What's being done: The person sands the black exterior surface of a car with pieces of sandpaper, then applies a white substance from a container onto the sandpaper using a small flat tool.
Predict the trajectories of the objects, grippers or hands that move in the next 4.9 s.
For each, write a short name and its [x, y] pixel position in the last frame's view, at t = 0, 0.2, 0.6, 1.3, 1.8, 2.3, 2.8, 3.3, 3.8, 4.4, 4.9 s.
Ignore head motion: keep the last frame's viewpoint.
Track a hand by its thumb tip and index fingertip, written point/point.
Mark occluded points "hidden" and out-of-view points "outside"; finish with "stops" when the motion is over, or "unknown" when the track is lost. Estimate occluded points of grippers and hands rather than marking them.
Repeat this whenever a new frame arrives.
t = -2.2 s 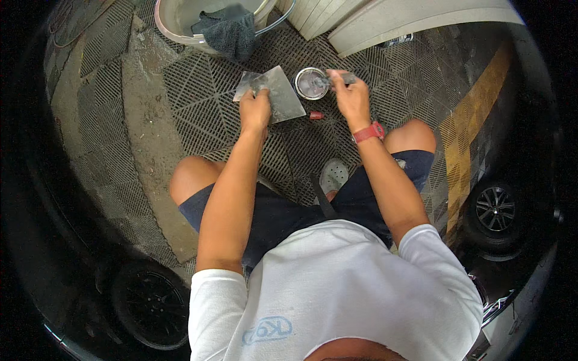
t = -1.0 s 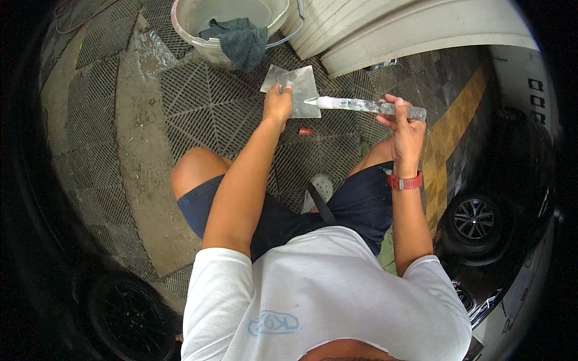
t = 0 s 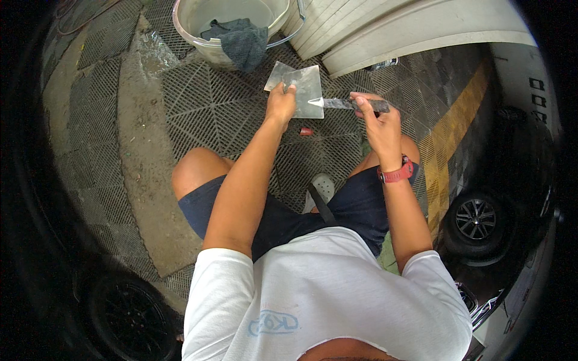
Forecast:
square metal putty scraper: [303, 92] [303, 90] [314, 91] [314, 83] [312, 76] [314, 78] [313, 80] [312, 78] [301, 75] [297, 80] [314, 84]
square metal putty scraper: [277, 76] [276, 74] [291, 71] [334, 96] [334, 102] [351, 99] [328, 105] [351, 95] [340, 92] [327, 88] [341, 99]
long flat metal stirring stick: [350, 105] [342, 91] [332, 101] stops
left hand: [293, 85]/[280, 83] [291, 85]/[282, 83] [295, 83]/[300, 79] [303, 77]/[303, 73] [293, 72]/[291, 66] [297, 68]/[295, 61] [294, 74]/[293, 69] [294, 71]/[290, 63] [282, 68]/[283, 62] [282, 76]/[280, 72] [302, 75]/[295, 68]
right hand: [358, 97]/[353, 96] [353, 81]/[344, 84] [339, 81]/[325, 88] [348, 114]/[324, 96] [344, 122]/[333, 91] [364, 121]/[351, 91] [345, 126]/[327, 101] [361, 115]/[336, 93] [319, 121]/[319, 111] [341, 116]/[333, 93] [354, 119]/[327, 98]

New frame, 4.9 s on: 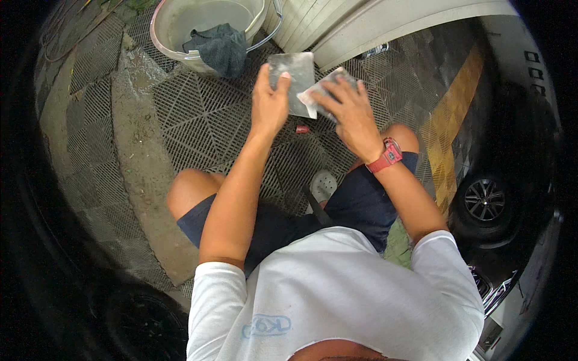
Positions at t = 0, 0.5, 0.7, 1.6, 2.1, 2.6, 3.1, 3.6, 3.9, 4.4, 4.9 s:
square metal putty scraper: [293, 83] [292, 78] [289, 80] [341, 92] [341, 78] stops
square metal putty scraper: [329, 94] [335, 101] [362, 98] [380, 77] [385, 82] [380, 79] [363, 93] [342, 119] [340, 114] [344, 123] [344, 123]
small red hardener cap: [302, 129] [302, 129] [302, 129] [302, 129] [301, 129] [315, 134] [317, 96] [332, 95] [350, 98] [365, 98] [373, 94]
left hand: [286, 74]/[279, 68] [269, 71]/[271, 65] [263, 79]/[260, 76] [254, 95]/[252, 101] [288, 131]/[291, 139] [303, 140]/[297, 140] [284, 109]/[275, 98] [283, 108]/[284, 92] [291, 109]/[300, 93] [295, 112]/[311, 92] [299, 104]/[315, 84]
right hand: [345, 113]/[314, 95] [345, 116]/[338, 90] [366, 106]/[377, 91] [387, 82]/[391, 74] [393, 91]/[395, 82] [390, 86]/[391, 76] [371, 86]/[368, 71] [345, 112]/[343, 86] [342, 114]/[339, 91] [352, 113]/[330, 87] [356, 111]/[330, 82]

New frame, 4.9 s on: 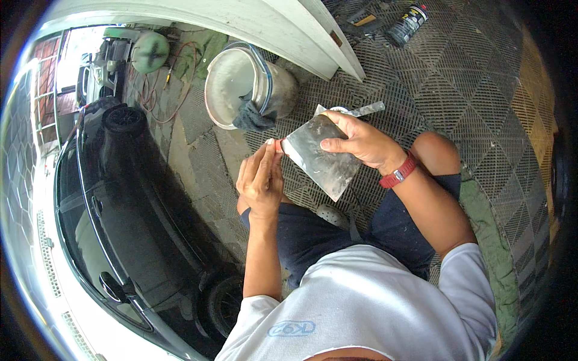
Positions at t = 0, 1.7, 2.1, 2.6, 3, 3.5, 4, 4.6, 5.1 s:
small red hardener cap: [277, 146] [265, 153] [262, 151] [269, 147] [266, 146] [274, 145] [285, 147] [277, 144] [283, 148]
left hand: [275, 155]/[271, 141] [269, 155]/[265, 147] [265, 157]/[257, 146] [271, 153]/[267, 143] [272, 156]/[261, 144] [273, 153]/[268, 141] [285, 153]/[278, 142] [272, 151]/[267, 140] [276, 160]/[279, 140]

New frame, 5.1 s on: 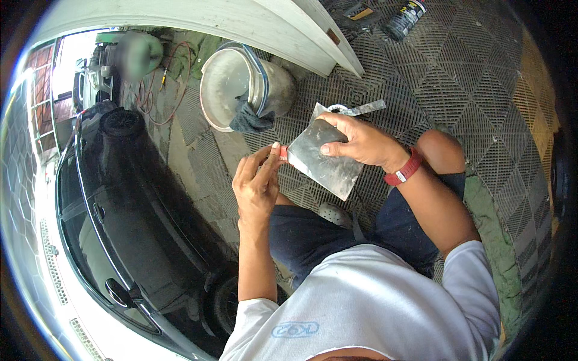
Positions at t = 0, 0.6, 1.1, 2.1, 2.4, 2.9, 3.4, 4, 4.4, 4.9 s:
square metal putty scraper: [319, 109] hidden hidden [331, 122] [314, 128] [161, 167] [82, 286] outside outside outside
square metal putty scraper: [326, 158] [313, 158] [326, 119] [356, 112] [342, 105] [106, 187] hidden hidden hidden hidden
small red hardener cap: [283, 153] [286, 153] [288, 154] [342, 159] [342, 159] [342, 159] [342, 159] hidden hidden hidden
left hand: [275, 164]/[278, 145] [271, 162]/[274, 138] [296, 158]/[288, 150] [319, 128]/[325, 128] [302, 137]/[303, 130] [119, 202]/[131, 180] [66, 315]/[70, 291] unknown
right hand: [321, 152]/[310, 126] [316, 141]/[306, 116] [330, 111]/[336, 77] [357, 103]/[359, 82] [348, 116]/[346, 98] [136, 201]/[92, 202] unknown

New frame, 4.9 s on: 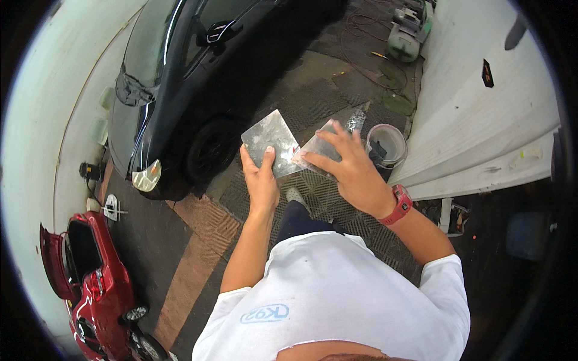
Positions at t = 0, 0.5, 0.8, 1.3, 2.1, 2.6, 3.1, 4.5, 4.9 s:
square metal putty scraper: [272, 144] [227, 131] [190, 131] [176, 120] [186, 108] [178, 117] [174, 123] [170, 128] [191, 127]
square metal putty scraper: [322, 150] [262, 135] [206, 135] [196, 121] [198, 86] [203, 100] [198, 120] [207, 128] [210, 102]
left hand: [271, 146]/[258, 134] [228, 137]/[214, 129] [188, 135]/[183, 131] [171, 123]/[166, 122] [183, 109]/[179, 106] [172, 119]/[171, 118] [167, 125]/[167, 125] [164, 131]/[163, 129] [183, 130]/[181, 125]
right hand: [337, 166]/[308, 153] [278, 151]/[251, 151] [222, 146]/[198, 139] [198, 124]/[195, 116] [208, 92]/[190, 94] [212, 107]/[195, 104] [211, 121]/[193, 118] [206, 127]/[208, 115] [217, 107]/[207, 97]

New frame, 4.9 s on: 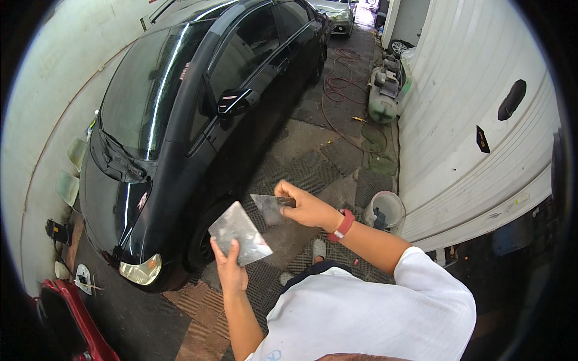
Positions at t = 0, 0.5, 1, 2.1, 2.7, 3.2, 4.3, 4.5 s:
square metal putty scraper: [239, 235] [212, 239] [212, 236] [213, 232] [234, 230] [212, 231] [220, 222] [211, 234]
square metal putty scraper: [272, 208] [256, 254] [266, 214] [258, 238] [272, 202] [251, 245] [255, 216] [264, 222]
left hand: [234, 241]/[218, 230] [210, 245]/[196, 239] [208, 243]/[191, 236] [208, 239]/[192, 230] [229, 236]/[216, 222] [213, 237]/[197, 230] [226, 231]/[207, 222] [209, 239]/[195, 233]
right hand: [282, 213]/[268, 201] [270, 266]/[246, 275] [272, 233]/[250, 231] [260, 238]/[245, 220] [279, 212]/[267, 198] [266, 260]/[241, 265] [270, 233]/[247, 232] [279, 237]/[255, 240]

